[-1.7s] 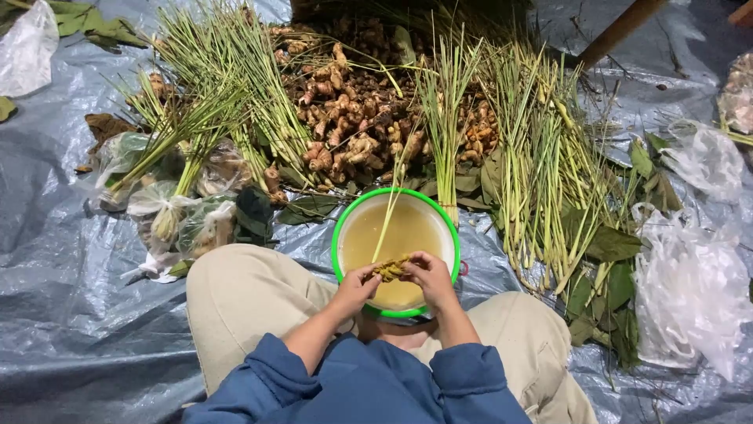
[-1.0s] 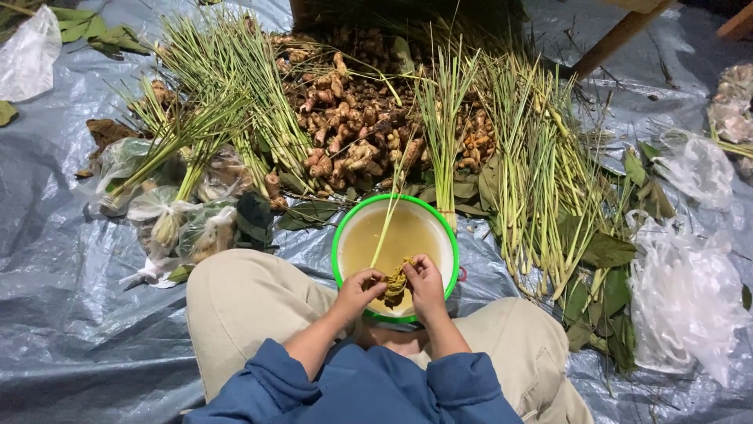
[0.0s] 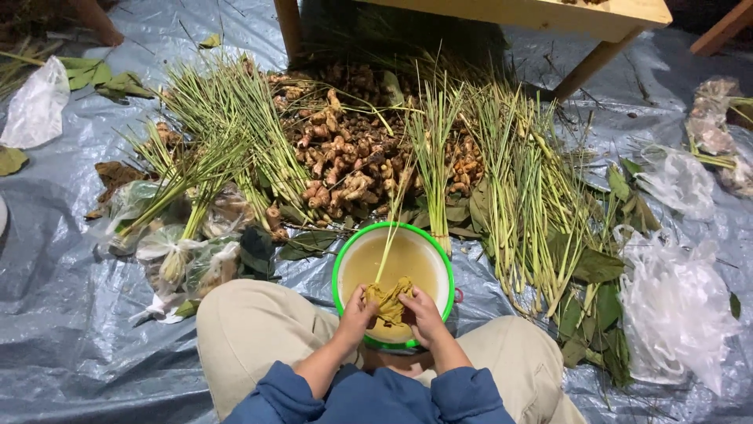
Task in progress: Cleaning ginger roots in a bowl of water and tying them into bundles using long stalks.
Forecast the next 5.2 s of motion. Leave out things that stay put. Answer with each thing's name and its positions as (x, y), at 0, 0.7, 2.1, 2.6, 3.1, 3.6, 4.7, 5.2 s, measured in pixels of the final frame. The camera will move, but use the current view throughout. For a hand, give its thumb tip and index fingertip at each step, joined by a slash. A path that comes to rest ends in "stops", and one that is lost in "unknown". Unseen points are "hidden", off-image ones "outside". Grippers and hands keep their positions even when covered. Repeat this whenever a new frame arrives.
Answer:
single lemongrass stalk: (389, 241) (389, 241) (387, 250) (390, 255) (395, 256) (397, 251) (399, 250) (406, 255)
left hand: (376, 296)/(375, 291) (378, 299)/(376, 282) (376, 287)/(374, 267) (376, 298)/(380, 298) (379, 300)/(387, 307) (391, 311)/(395, 321) (375, 321)/(376, 337) (376, 325)/(387, 332)
right hand: (397, 294)/(398, 287) (414, 307)/(427, 271) (407, 319)/(418, 312) (403, 293)/(409, 292) (388, 301)/(394, 282) (390, 290)/(387, 293) (385, 297)/(378, 296) (393, 286)/(386, 284)

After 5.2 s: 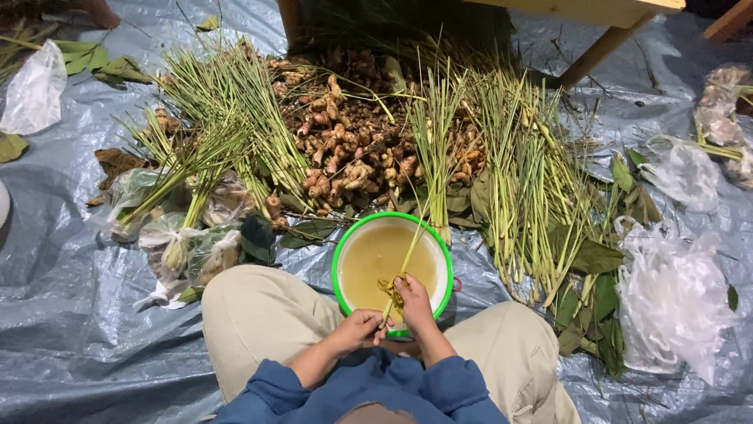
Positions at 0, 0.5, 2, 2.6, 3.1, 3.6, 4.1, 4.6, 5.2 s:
yellow cleaning cloth: (392, 291) (398, 281) (380, 289) (378, 307) (377, 310) (394, 299) (415, 285) (407, 285) (397, 295)
single lemongrass stalk: (411, 251) (415, 250) (402, 245) (406, 248) (399, 241) (416, 255) (430, 260) (422, 260) (406, 275)
left hand: (381, 319)/(392, 325) (382, 317)/(391, 325) (378, 320)/(386, 327) (377, 318)/(385, 325) (384, 330)/(376, 329) (386, 333)/(375, 333) (387, 336)/(378, 337) (385, 333)/(383, 337) (376, 311)/(384, 325)
right hand: (398, 281)/(391, 279) (405, 270)/(399, 266) (393, 281)/(383, 282) (387, 296)/(379, 299) (382, 309)/(380, 310) (398, 293)/(394, 295) (419, 273)/(413, 273) (412, 273)/(408, 270) (402, 280)/(395, 279)

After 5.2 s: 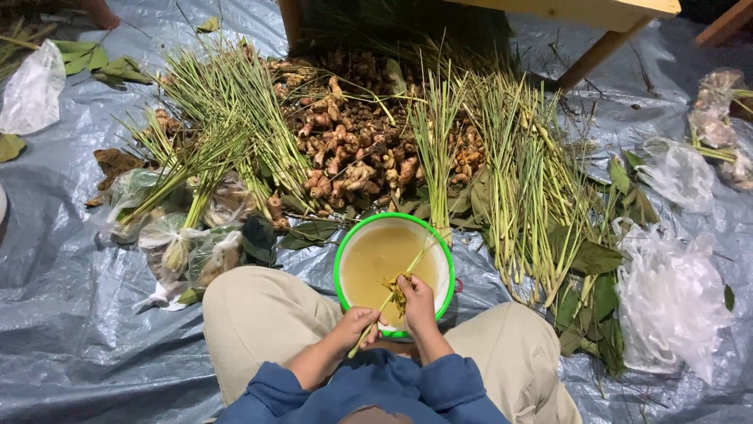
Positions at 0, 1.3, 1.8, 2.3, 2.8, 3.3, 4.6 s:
yellow cleaning cloth: (397, 294) (414, 283) (417, 283) (426, 276) (425, 279) (426, 277) (436, 274)
single lemongrass stalk: (406, 274) (415, 278) (416, 280) (416, 286) (407, 289) (386, 299) (361, 305)
left hand: (376, 310)/(384, 325) (368, 325)/(367, 342) (366, 328)/(362, 331) (358, 334)/(358, 351) (346, 332)/(344, 351) (332, 332)/(330, 350) (307, 329)/(302, 349)
right hand: (402, 279)/(395, 279) (422, 269)/(415, 267) (429, 268)/(420, 267) (439, 266)/(431, 261) (437, 266)/(429, 261) (440, 265)/(432, 261) (450, 265)/(442, 261)

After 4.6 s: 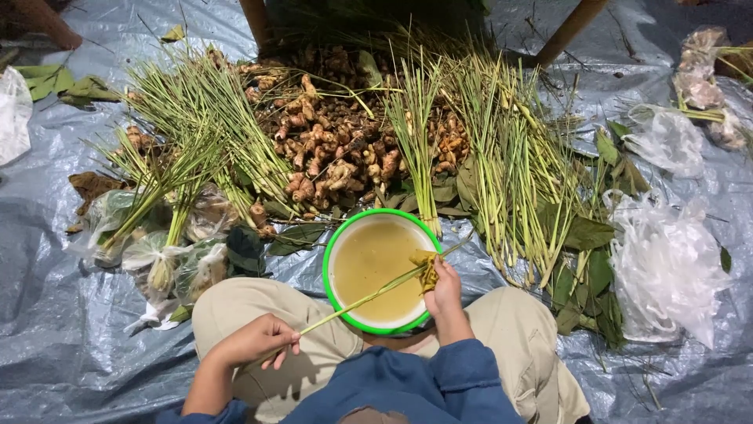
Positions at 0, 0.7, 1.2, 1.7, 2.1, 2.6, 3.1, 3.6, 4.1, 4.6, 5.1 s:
yellow cleaning cloth: (426, 269) (441, 268) (446, 268) (466, 264) (410, 276) (362, 301) (367, 299) (381, 295) (390, 290) (401, 285) (389, 293)
single lemongrass stalk: (351, 307) (342, 314) (335, 316) (299, 278) (352, 263) (376, 264) (387, 265) (396, 268) (396, 276) (395, 289) (384, 296)
left hand: (297, 337)/(293, 358) (286, 342)/(282, 364) (276, 345)/(271, 367) (259, 315)/(263, 336) (332, 299)/(341, 315) (354, 294)/(362, 312) (365, 298)/(372, 318) (373, 296)/(380, 315) (374, 297)/(380, 316) (379, 303)/(392, 309) (375, 303)/(386, 311)
right hand: (439, 258)/(431, 255) (454, 260)/(447, 256) (460, 261)/(454, 256) (489, 265)/(476, 257) (423, 272)/(413, 265) (371, 294)/(365, 305) (374, 294)/(369, 300) (391, 282)/(383, 285) (401, 276)/(390, 277) (413, 271)/(403, 268) (396, 279)/(390, 281)

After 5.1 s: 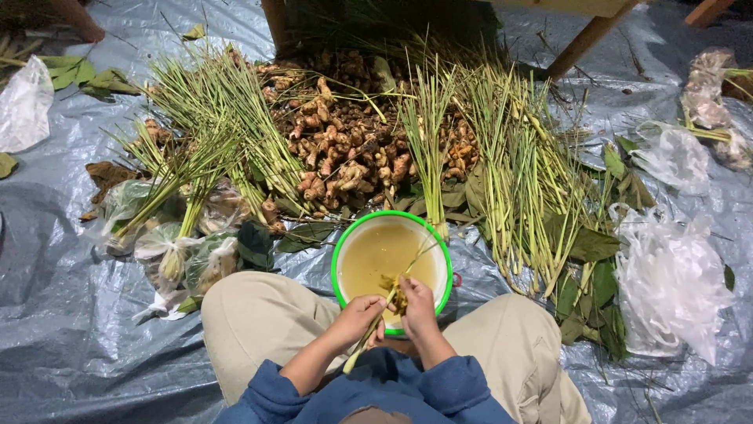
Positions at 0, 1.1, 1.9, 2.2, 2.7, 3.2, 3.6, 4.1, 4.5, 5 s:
yellow cleaning cloth: (395, 293) (407, 290) (393, 293) (381, 298) (392, 294) (394, 295) (385, 299) (398, 293) (412, 285) (401, 289)
single lemongrass stalk: (391, 296) (388, 303) (384, 302) (376, 306) (382, 305) (378, 314) (374, 316) (377, 319) (384, 315) (381, 315)
left hand: (382, 302)/(393, 311) (387, 307)/(389, 322) (383, 305)/(388, 318) (379, 301)/(384, 314) (383, 307)/(386, 321) (382, 305)/(384, 317) (384, 302)/(382, 311) (389, 304)/(388, 315) (391, 311)/(390, 321) (397, 292)/(397, 301)
right hand: (403, 280)/(396, 281) (416, 273)/(410, 275) (405, 277)/(394, 280) (389, 285)/(382, 289) (403, 278)/(394, 283) (402, 276)/(398, 280) (395, 280)/(391, 285) (409, 273)/(404, 278) (423, 266)/(416, 270) (412, 271)/(408, 275)

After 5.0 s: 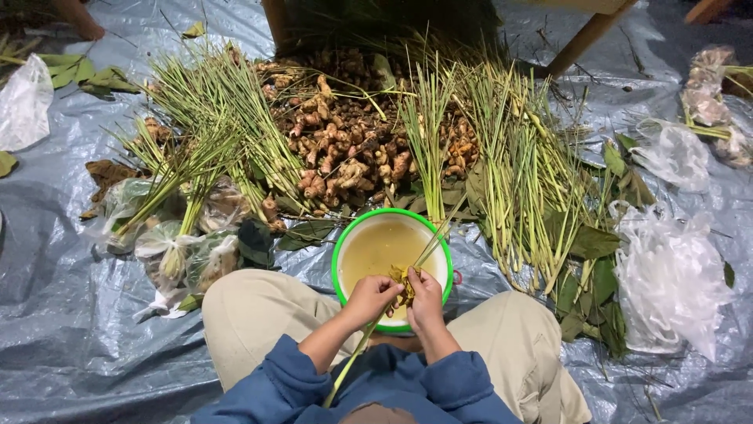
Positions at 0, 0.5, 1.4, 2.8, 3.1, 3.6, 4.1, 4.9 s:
yellow cleaning cloth: (401, 286) (411, 278) (423, 260) (434, 238) (440, 229) (444, 222) (465, 215) (400, 286)
right hand: (412, 268)/(408, 272) (422, 259)/(416, 265) (435, 247)/(430, 248) (444, 224)/(438, 227) (452, 218)/(446, 220) (457, 209)/(451, 212) (478, 208)/(472, 209) (416, 268)/(406, 275)

